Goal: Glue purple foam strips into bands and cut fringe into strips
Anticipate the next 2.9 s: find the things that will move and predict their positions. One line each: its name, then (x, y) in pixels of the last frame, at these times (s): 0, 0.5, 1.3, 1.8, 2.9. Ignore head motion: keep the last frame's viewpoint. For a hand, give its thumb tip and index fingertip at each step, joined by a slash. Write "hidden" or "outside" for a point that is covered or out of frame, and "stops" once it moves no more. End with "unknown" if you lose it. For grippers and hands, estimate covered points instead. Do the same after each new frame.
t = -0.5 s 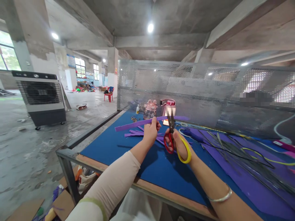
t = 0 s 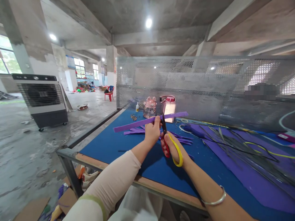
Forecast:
long purple foam strip: (153, 120) (162, 119) stops
left hand: (158, 115)/(160, 123) (165, 118)/(165, 123) stops
right hand: (163, 134)/(158, 137) (168, 135)/(161, 136) (167, 136)/(161, 136) (166, 138)/(160, 135) (167, 136)/(160, 136)

